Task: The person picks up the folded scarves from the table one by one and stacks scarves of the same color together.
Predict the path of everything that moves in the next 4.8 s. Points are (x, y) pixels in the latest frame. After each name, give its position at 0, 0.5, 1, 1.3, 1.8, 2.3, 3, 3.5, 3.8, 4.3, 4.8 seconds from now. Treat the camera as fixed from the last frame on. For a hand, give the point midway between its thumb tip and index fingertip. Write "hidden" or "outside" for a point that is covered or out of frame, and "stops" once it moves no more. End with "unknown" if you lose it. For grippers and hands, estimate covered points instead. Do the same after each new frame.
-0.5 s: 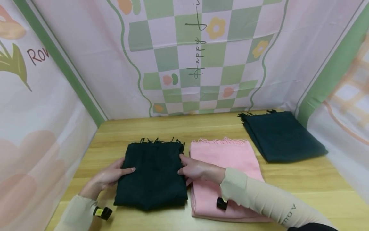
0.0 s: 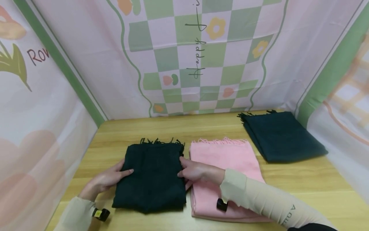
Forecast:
left hand: (137, 163) (136, 170) (134, 172) (134, 173) (140, 166) (170, 165) (183, 166) (197, 150) (203, 142) (222, 132) (243, 125)
right hand: (186, 164) (186, 166) (183, 170) (184, 173) (188, 176) (197, 171) (211, 160) (226, 149) (234, 146) (252, 134) (275, 126)

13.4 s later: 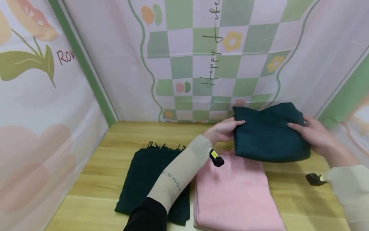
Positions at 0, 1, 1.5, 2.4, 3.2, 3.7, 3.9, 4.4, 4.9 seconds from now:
dark green folded scarf: (271, 134) (253, 132) (246, 132) (235, 133) (229, 134) (225, 136) (222, 137) (214, 138) (207, 141)
left hand: (255, 119) (236, 115) (228, 115) (218, 115) (213, 116) (209, 119) (206, 119) (199, 121) (192, 123)
right hand: (295, 118) (279, 116) (273, 116) (262, 121) (255, 122) (251, 125) (248, 124) (240, 126) (235, 128)

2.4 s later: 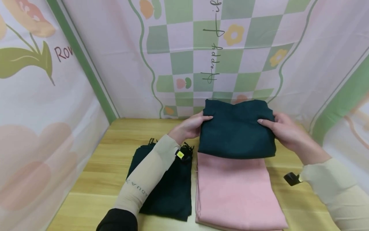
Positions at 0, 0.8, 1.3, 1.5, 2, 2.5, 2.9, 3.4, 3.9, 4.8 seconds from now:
dark green folded scarf: (237, 130) (231, 130) (226, 133) (223, 133) (215, 135) (208, 138) (202, 140) (194, 144) (190, 145) (176, 153)
left hand: (219, 112) (214, 112) (210, 115) (207, 116) (200, 118) (193, 120) (188, 122) (182, 126) (177, 127) (163, 131)
right hand: (264, 117) (257, 118) (253, 121) (250, 120) (242, 122) (237, 125) (231, 127) (224, 129) (220, 131) (209, 136)

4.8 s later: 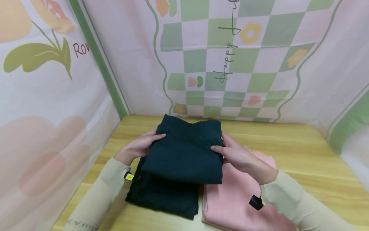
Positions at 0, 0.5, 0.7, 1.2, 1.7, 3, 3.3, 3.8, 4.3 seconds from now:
dark green folded scarf: (186, 151) (178, 157) (175, 160) (171, 164) (170, 169) (169, 175) (169, 176) (169, 176) hidden
left hand: (174, 129) (167, 135) (165, 137) (161, 141) (160, 146) (155, 158) (151, 168) (152, 165) unknown
right hand: (219, 136) (213, 144) (211, 146) (207, 151) (207, 157) (205, 171) (206, 176) (206, 172) unknown

